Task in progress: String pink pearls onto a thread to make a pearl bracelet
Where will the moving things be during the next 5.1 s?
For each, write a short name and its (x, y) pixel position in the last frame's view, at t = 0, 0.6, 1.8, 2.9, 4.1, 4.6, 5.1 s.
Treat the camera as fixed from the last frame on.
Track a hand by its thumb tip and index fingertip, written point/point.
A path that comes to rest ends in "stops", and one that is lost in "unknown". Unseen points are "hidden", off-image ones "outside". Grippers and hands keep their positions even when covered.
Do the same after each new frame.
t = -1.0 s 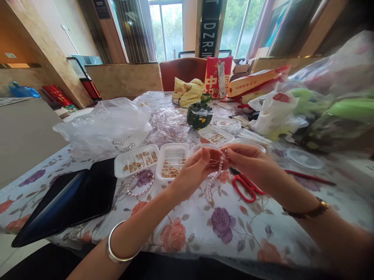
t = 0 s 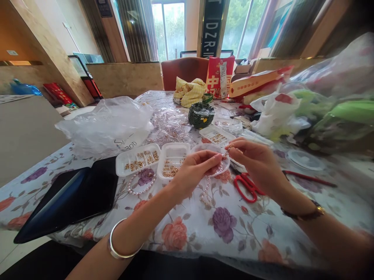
pink pearl strand: (212, 176) (205, 181) (216, 165) (217, 167) (217, 168) (211, 177) (213, 179)
left hand: (224, 156)/(225, 160) (225, 156)/(228, 159) (216, 153)/(222, 156) (220, 155)/(217, 170) (222, 154)/(223, 171) (224, 158)/(229, 166) (227, 162)/(233, 172)
right hand: (228, 151)/(226, 152) (228, 152)/(225, 153) (227, 151)/(223, 160) (228, 149)/(235, 171) (238, 144)/(240, 168) (238, 150)/(234, 162) (242, 158)/(239, 163)

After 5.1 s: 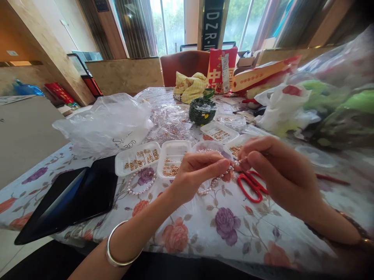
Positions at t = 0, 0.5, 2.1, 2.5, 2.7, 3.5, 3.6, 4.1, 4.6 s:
pink pearl strand: (215, 180) (209, 186) (222, 159) (223, 191) (221, 192) (218, 191) (217, 191) (211, 186) (212, 187)
long red-handled pliers: (324, 177) (324, 177) (324, 177) (324, 177) (324, 177) (304, 189) (305, 188) (306, 184) (293, 144)
left hand: (231, 162)/(238, 172) (234, 169)/(236, 165) (239, 176)/(241, 175) (237, 172)/(225, 164) (236, 170)/(228, 165) (229, 165)/(231, 148) (229, 166)/(230, 147) (225, 163)/(227, 146) (224, 161)/(224, 146)
right hand: (247, 157)/(244, 163) (249, 157)/(246, 161) (245, 150)/(240, 158) (233, 154)/(232, 159) (231, 154)/(229, 157) (301, 196)/(300, 177) (299, 196)/(299, 178) (296, 190)/(301, 171) (279, 148)/(275, 132)

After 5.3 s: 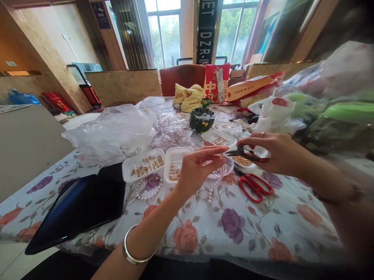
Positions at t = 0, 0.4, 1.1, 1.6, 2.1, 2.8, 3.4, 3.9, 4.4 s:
long red-handled pliers: (248, 154) (248, 158) (249, 160) (250, 163) (251, 166) stops
left hand: (227, 162)/(227, 150) (229, 165)/(233, 152) (230, 166)/(234, 155) (233, 168)/(236, 158) (234, 170)/(240, 161) (235, 172)/(239, 163) (233, 171)/(239, 162) stops
right hand: (249, 156)/(235, 146) (245, 162)/(231, 154) (249, 162)/(235, 157) (253, 163)/(239, 156) (256, 166)/(239, 158) (254, 168)/(239, 164) (253, 168)/(239, 162) (253, 167)/(239, 161) (248, 168)/(238, 162)

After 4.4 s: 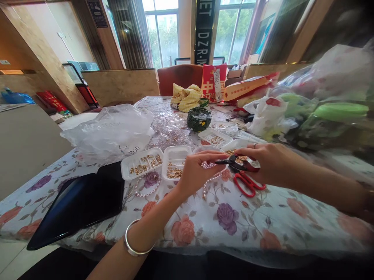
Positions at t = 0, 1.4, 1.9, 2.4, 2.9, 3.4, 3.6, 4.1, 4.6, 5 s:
pink pearl strand: (209, 180) (212, 179) (212, 178) (211, 179) (212, 180) (214, 189) (216, 187) (208, 190) (209, 183) (212, 172)
long red-handled pliers: (241, 163) (286, 174) (285, 171) stops
left hand: (226, 167)/(231, 156) (223, 161)/(222, 150) (220, 160)/(220, 149) (208, 153)/(214, 146) (211, 156)/(218, 149) (229, 169)/(231, 154) (233, 170)/(234, 160) (229, 159)/(231, 170) (224, 156)/(222, 154) (227, 160)/(224, 155)
right hand: (242, 165)/(232, 160) (268, 177)/(271, 165) (256, 163)/(253, 153) (216, 164)/(208, 163) (221, 164)/(214, 164) (225, 158)/(222, 160) (225, 158)/(225, 159) (226, 155)/(228, 159) (224, 156)/(225, 160) (226, 154)/(224, 157)

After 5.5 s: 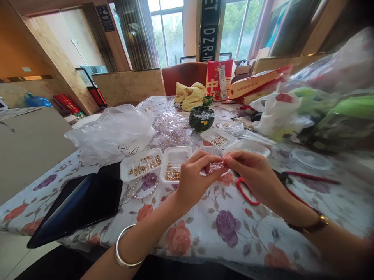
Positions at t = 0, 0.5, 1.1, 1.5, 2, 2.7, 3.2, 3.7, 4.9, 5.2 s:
red scissors: (247, 191) (247, 191) (247, 191) (247, 191) (247, 191) (247, 191) (247, 188) hidden (234, 159) (230, 158)
left hand: (228, 168)/(225, 162) (226, 171)/(225, 157) (216, 167)/(223, 156) (212, 166)/(221, 158) (211, 166)/(220, 157) (209, 166)/(219, 158) (209, 166)/(218, 160) (208, 166)/(218, 161) (197, 160)/(205, 154) (198, 157)/(204, 152)
right hand: (225, 159)/(224, 162) (226, 159)/(223, 163) (226, 157)/(224, 163) (225, 160)/(221, 166) (224, 159)/(221, 163) (251, 134)/(241, 147) (247, 189)/(262, 192) unknown

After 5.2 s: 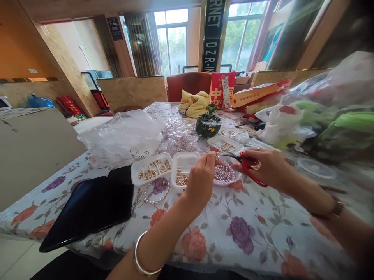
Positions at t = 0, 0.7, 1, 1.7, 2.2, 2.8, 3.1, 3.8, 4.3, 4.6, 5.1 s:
red scissors: (247, 164) (248, 171) (245, 175) (240, 177) (238, 178) (238, 179) (238, 178) (236, 180) (236, 177) (238, 175) (240, 174)
left hand: (212, 162)/(218, 157) (214, 164)/(216, 162) (210, 165)/(212, 165) (211, 166)/(210, 166) (212, 166)/(210, 167) (213, 164)/(212, 168) (212, 165)/(212, 169) (207, 169)/(211, 171) (211, 165)/(212, 167) (216, 163)/(217, 164) (215, 161)/(216, 164)
right hand: (235, 165)/(244, 166) (235, 174)/(254, 179) (234, 173)/(247, 179) (230, 175)/(244, 184) (231, 177)/(245, 186) (226, 176)/(244, 188) (230, 177)/(242, 185) (234, 179)/(240, 186) (237, 177)/(241, 184) (236, 173)/(241, 178) (229, 172)/(241, 178)

